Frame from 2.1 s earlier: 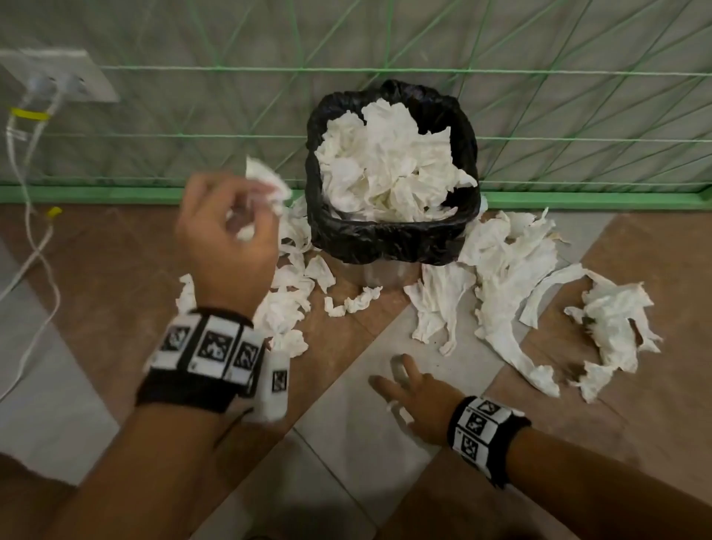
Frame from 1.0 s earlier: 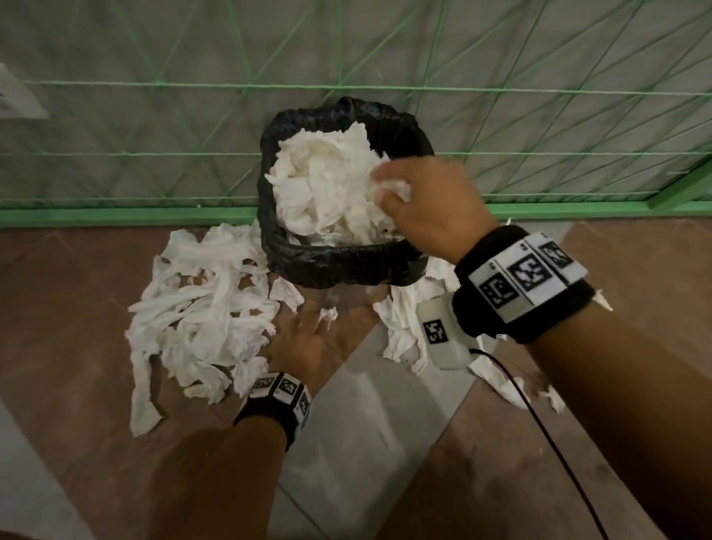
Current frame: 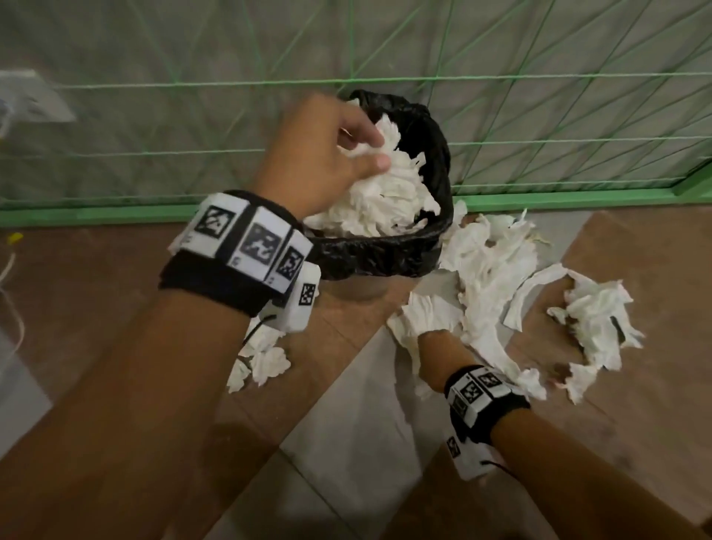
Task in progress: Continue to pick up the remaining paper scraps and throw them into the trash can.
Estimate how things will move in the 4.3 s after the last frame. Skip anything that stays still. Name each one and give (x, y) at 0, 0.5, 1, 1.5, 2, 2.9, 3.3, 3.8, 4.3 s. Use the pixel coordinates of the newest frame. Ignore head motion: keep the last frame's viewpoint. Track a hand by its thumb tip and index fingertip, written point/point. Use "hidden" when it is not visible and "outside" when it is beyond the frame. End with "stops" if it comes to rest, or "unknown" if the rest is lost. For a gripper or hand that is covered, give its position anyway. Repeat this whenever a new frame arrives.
wide white paper piece: (423, 318) (507, 314) (437, 66) hidden hidden hidden hidden hidden hidden
short folded white paper strip: hidden (401, 366) (401, 366) (401, 366) (401, 366) (422, 354) (492, 154) hidden hidden
small white paper wad: (268, 364) (280, 365) (239, 320) (169, 242) hidden hidden hidden hidden hidden
ragged white paper bunch: (233, 294) (233, 294) (233, 294) (233, 294) (233, 294) (233, 294) (233, 291) (190, 181) (346, 50)
left hand: (395, 156)/(388, 142) (281, 330)/(272, 331) (265, 358)/(250, 354) (185, 233)/(193, 234) (342, 172)/(353, 165) (274, 341)/(276, 300) (236, 317)/(232, 302) (136, 150)/(153, 131) (338, 21)/(329, 6)
right hand: (421, 359)/(424, 350) (494, 258)/(486, 265) outside (382, 215)/(394, 234) (515, 134)/(493, 104) (433, 327)/(439, 328) (567, 105)/(561, 132) (398, 184)/(384, 184) (517, 209)/(510, 200)

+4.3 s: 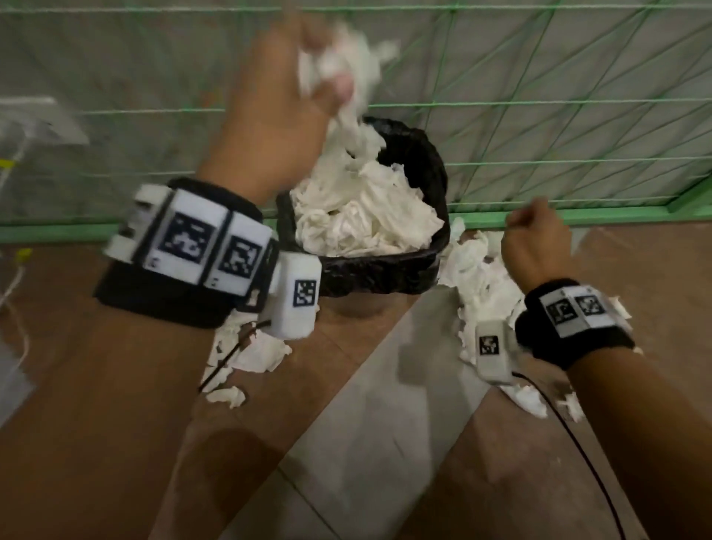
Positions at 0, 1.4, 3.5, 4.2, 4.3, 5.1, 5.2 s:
long curved white paper strip: (525, 399) (383, 47) hidden hidden hidden hidden hidden
long torn white paper piece: (260, 352) (246, 335) hidden (360, 244) (365, 238) (309, 208) (309, 208)
left hand: (340, 60)/(332, 46) (266, 367)/(277, 337) unknown
right hand: (513, 228)/(506, 220) (475, 26)/(461, 17) unknown

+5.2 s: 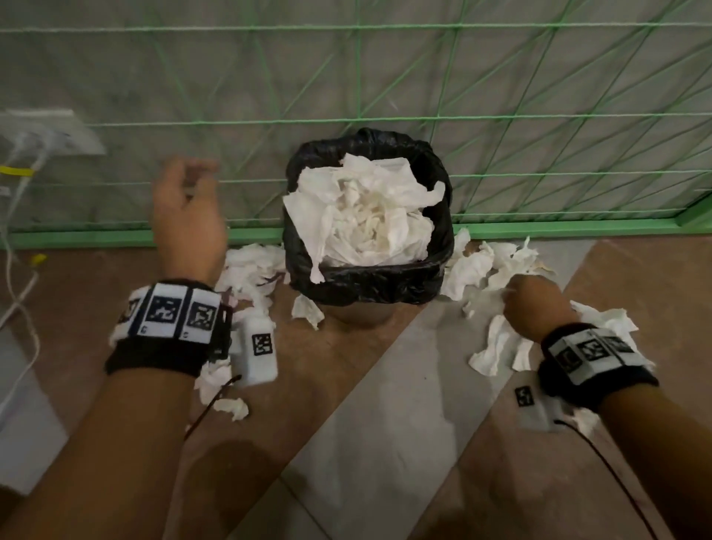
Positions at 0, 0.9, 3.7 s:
torn white paper piece: (487, 303) (359, 110) hidden
large crumpled white paper clump: (610, 325) (610, 325) (347, 128)
left hand: (209, 176)/(219, 162) (225, 380)/(215, 362) (237, 379)/(230, 371)
right hand: (513, 297)/(513, 297) (408, 66)/(413, 104) (422, 89)/(439, 102)

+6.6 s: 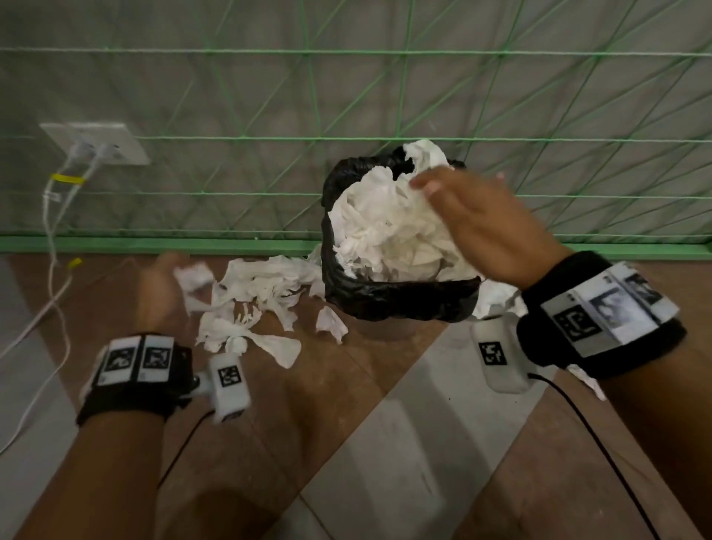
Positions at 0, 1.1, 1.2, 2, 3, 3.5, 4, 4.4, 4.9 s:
small white paper scrap: hidden hidden (544, 342) (460, 130) hidden hidden hidden hidden hidden
crumpled white paper scrap: (267, 284) (267, 284) (267, 284) (276, 283) (398, 214) hidden hidden hidden hidden
flat white paper scrap: hidden (505, 281) (505, 281) (505, 281) (505, 281) (507, 293) (547, 123) (406, 173) hidden
ragged white paper strip: hidden hidden hidden hidden hidden (264, 272) (240, 281) (265, 205) (393, 210)
left hand: (189, 246)/(194, 250) (271, 175)/(275, 163) (263, 253)/(255, 246) (281, 305)/(269, 287) (419, 226)/(434, 217) (272, 280)/(249, 254) (274, 280)/(267, 272) (268, 181)/(258, 166) (397, 214)/(407, 205)
right hand: (434, 174)/(412, 182) (534, 342)/(523, 338) (545, 318)/(534, 316) (475, 122)/(470, 110) (476, 327)/(466, 300) (531, 279)/(516, 288) (593, 121)/(610, 114) (463, 174)/(441, 174) (521, 192)/(505, 182)

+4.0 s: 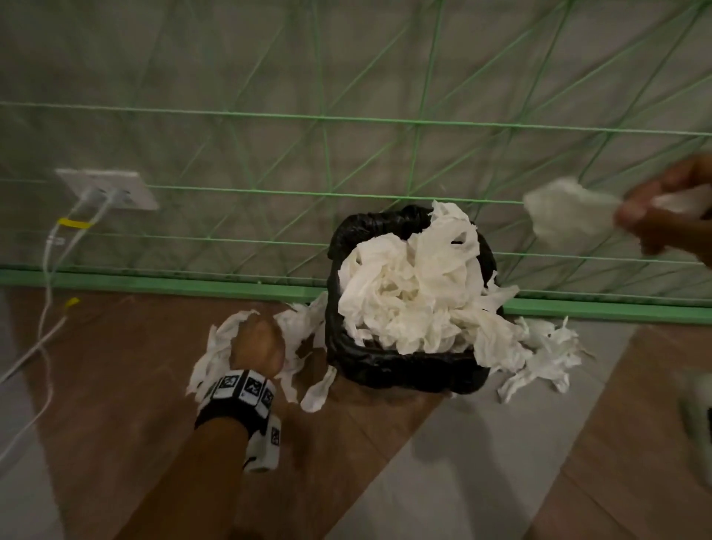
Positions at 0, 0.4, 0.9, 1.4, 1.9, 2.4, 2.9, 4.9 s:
flat white paper scrap: (573, 214) (419, 244) hidden hidden hidden hidden hidden hidden
ragged white paper strip: (239, 328) (271, 262) (402, 275) (407, 281) hidden hidden hidden hidden
crinkled white paper piece: (545, 359) (545, 359) (545, 359) (545, 359) (527, 365) (600, 183) hidden hidden
crumpled white paper bunch: hidden (287, 348) (287, 348) (287, 348) (287, 348) (276, 343) (262, 304) hidden
left hand: (274, 329)/(268, 319) (275, 238)/(266, 222) (406, 278)/(418, 270) (388, 293)/(415, 254) (269, 319)/(270, 308) (311, 392)/(312, 372) (253, 295)/(256, 287) unknown
right hand: (617, 207)/(638, 204) (477, 244)/(454, 242) (538, 264)/(521, 254) (547, 416)/(552, 352) (537, 383)/(538, 384) (589, 203)/(585, 187) (396, 327)/(400, 322) unknown

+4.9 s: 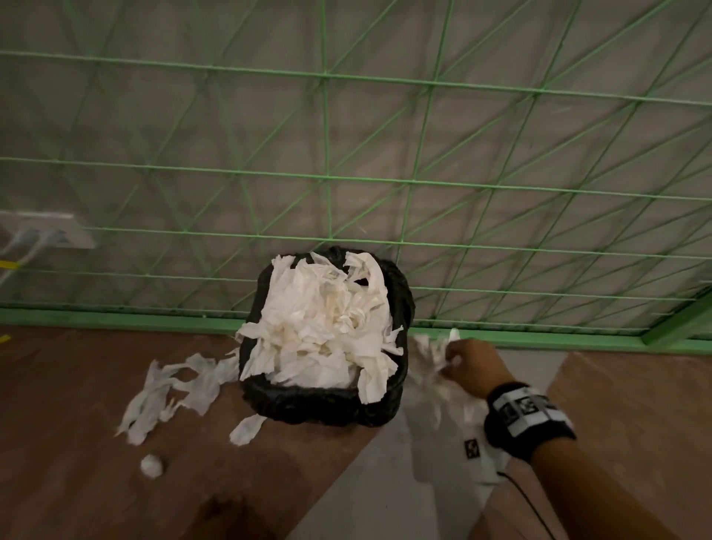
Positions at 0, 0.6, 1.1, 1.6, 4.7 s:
crumpled white paper sheet: hidden (311, 252) (299, 355) hidden hidden
torn white paper scrap: (206, 381) (206, 381) (219, 378) (253, 358) hidden

